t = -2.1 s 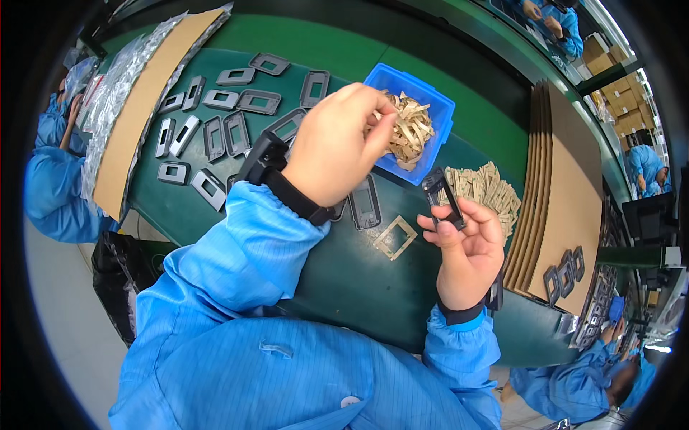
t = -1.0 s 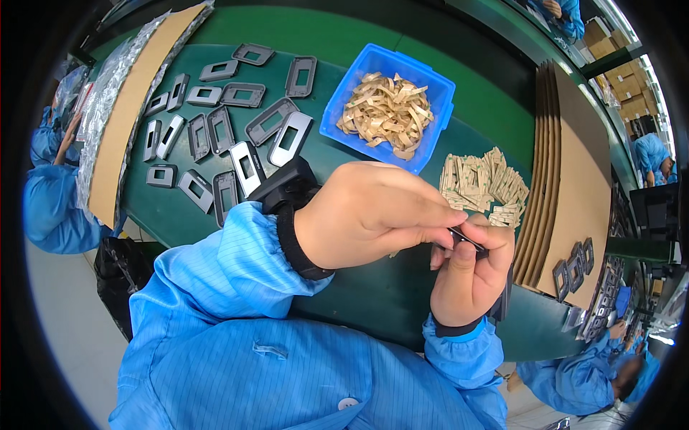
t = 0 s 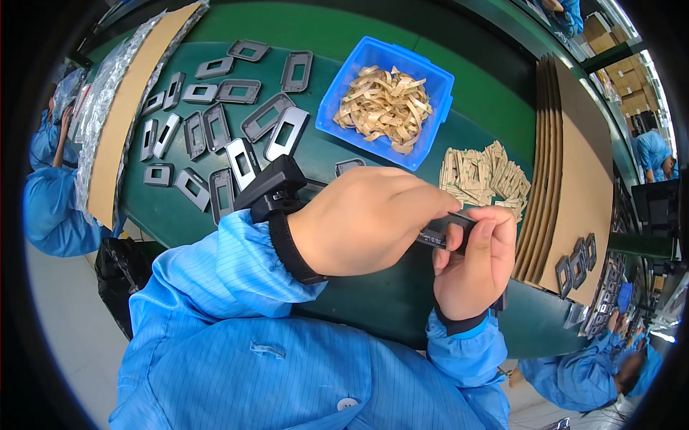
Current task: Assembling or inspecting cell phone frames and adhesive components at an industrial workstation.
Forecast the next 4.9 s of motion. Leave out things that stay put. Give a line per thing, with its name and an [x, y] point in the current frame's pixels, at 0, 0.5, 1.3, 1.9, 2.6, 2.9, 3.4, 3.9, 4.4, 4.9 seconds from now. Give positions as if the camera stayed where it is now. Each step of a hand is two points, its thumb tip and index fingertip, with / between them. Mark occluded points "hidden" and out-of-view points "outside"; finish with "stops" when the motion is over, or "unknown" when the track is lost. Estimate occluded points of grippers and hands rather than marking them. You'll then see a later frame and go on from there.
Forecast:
dark grey phone frame: [447, 229] [430, 223] [435, 223] [437, 200] [449, 185] [444, 189] [452, 186] [453, 195] [453, 223] [450, 232]
left hand: [420, 213]/[451, 202] [425, 212]/[419, 206] [433, 187]/[430, 182] [425, 179]/[430, 162] [418, 225]/[433, 213] [419, 217]/[429, 208] [372, 118]/[375, 109] [371, 110]/[375, 105] [440, 213]/[455, 189] [434, 218]/[450, 205]
right hand: [492, 220]/[473, 212] [486, 205]/[457, 204] [434, 215]/[444, 179] [443, 220]/[454, 184] [429, 225]/[453, 186] [426, 233]/[449, 194] [443, 226]/[473, 180] [463, 208]/[468, 189] [469, 220]/[469, 205] [474, 226]/[466, 213]

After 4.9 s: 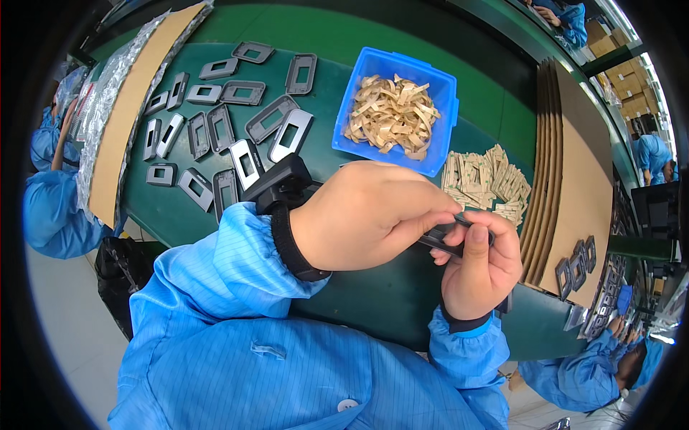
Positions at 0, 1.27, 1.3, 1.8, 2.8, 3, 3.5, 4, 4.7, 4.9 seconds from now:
dark grey phone frame: [452, 233] [553, 240] [569, 248] [575, 232] [571, 236] stops
dark grey phone frame: [359, 197] [359, 197] [359, 197] [348, 246] [356, 284] stops
rectangular adhesive gasket with tan backing: [393, 236] [393, 236] [393, 236] [393, 236] [395, 258] [397, 259] [395, 259] [397, 247] [384, 253] [409, 236]
left hand: [436, 220]/[452, 207] [385, 206]/[380, 194] [373, 221]/[373, 204] [346, 273]/[349, 261] [390, 247]/[400, 225] [386, 253]/[399, 232] [388, 250]/[400, 226] [394, 230]/[396, 222] [385, 225]/[391, 221] [402, 214]/[414, 206]
right hand: [476, 228]/[468, 215] [559, 243]/[569, 240] [579, 251]/[589, 249] [583, 229]/[591, 226] [415, 244]/[414, 233] [412, 246]/[417, 235] [417, 237]/[430, 225] [427, 226]/[430, 221] [428, 222]/[424, 218] [424, 228]/[415, 224]

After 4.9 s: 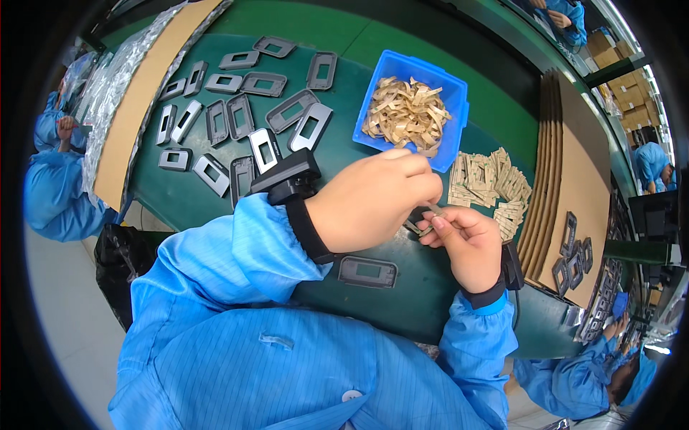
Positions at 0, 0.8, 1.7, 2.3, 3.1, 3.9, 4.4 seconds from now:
rectangular adhesive gasket with tan backing: [424, 221] [436, 231] [447, 228] [442, 222] [439, 244] [426, 243] [450, 202]
left hand: [413, 206]/[426, 199] [422, 220]/[428, 210] [435, 204]/[430, 204] [431, 208]/[439, 196] [415, 222]/[427, 213] [410, 202]/[422, 195] [391, 122]/[406, 110]
right hand: [432, 221]/[424, 217] [441, 225]/[436, 232] [460, 213]/[449, 224] [457, 215]/[451, 217] [446, 224]/[441, 238] [430, 231]/[428, 244] [453, 207]/[449, 204]

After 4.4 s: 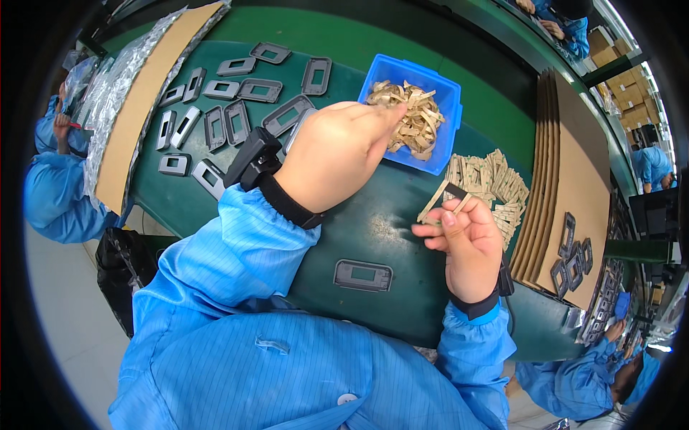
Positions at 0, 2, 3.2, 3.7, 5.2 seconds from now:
dark grey phone frame: [363, 275] [363, 275] [363, 275] [363, 279] [385, 285]
rectangular adhesive gasket with tan backing: [444, 206] [452, 215] [370, 297] [376, 279] [420, 267]
left hand: [383, 128]/[398, 115] [383, 146]/[387, 141] [331, 302]/[350, 293] [330, 288]/[343, 274] [368, 305]/[370, 290]
right hand: [447, 212]/[443, 208] [466, 221]/[444, 230] [380, 309]/[389, 297] [415, 287]/[425, 285] [441, 269]/[454, 260]

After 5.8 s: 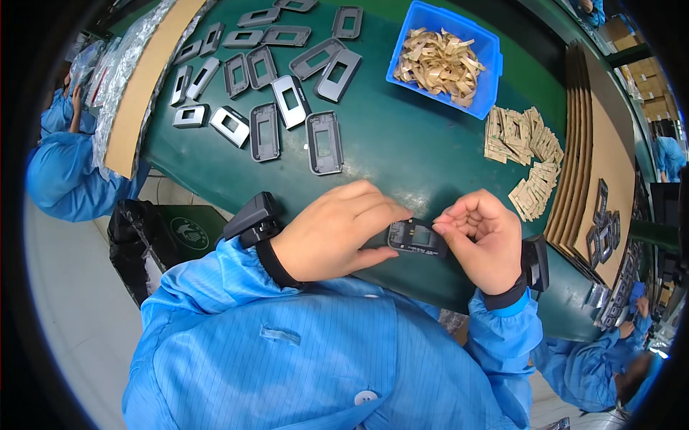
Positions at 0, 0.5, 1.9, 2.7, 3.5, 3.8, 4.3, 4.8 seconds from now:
dark grey phone frame: [417, 238] [417, 238] [415, 237] [417, 237] [399, 233] [399, 234] [400, 238] [397, 231]
rectangular adhesive gasket with tan backing: [423, 236] [420, 237] [417, 236] [418, 236] [401, 227] stops
left hand: [388, 254]/[409, 214] [388, 254]/[407, 219] [383, 251]/[403, 230] [389, 262]/[394, 249] [390, 204]/[401, 191] [392, 205]/[401, 195] [396, 210]/[405, 199] [392, 216]/[400, 200]
right hand: [442, 224]/[450, 214] [435, 227]/[444, 221] [431, 227]/[440, 223] [437, 223]/[443, 221] [426, 216]/[434, 225] [425, 215]/[433, 224] [424, 216]/[433, 223] [423, 226]/[430, 219]

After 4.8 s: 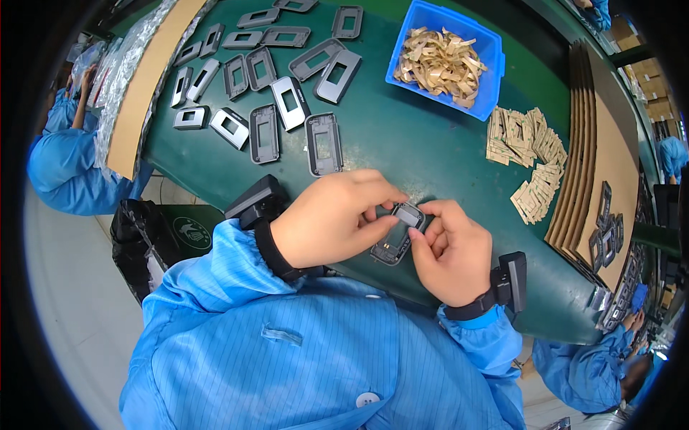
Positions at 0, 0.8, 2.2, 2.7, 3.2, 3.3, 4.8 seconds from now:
dark grey phone frame: [397, 233] [486, 154] [479, 146] [492, 145] [495, 157] [503, 170] [501, 188]
rectangular adhesive gasket with tan backing: [399, 230] [486, 154] [478, 143] [491, 142] [495, 157] [503, 170] [501, 188]
left hand: [392, 218]/[400, 202] [478, 138]/[471, 127] [470, 121]/[473, 104] [442, 76]/[444, 69] [486, 154]/[509, 128] [488, 177]/[514, 155] [483, 173]/[501, 159]
right hand: [423, 228]/[430, 222] [498, 159]/[498, 136] [463, 197]/[494, 159] [479, 177]/[505, 149] [509, 171]/[506, 157] [510, 177]/[509, 165] [554, 196]/[517, 171]

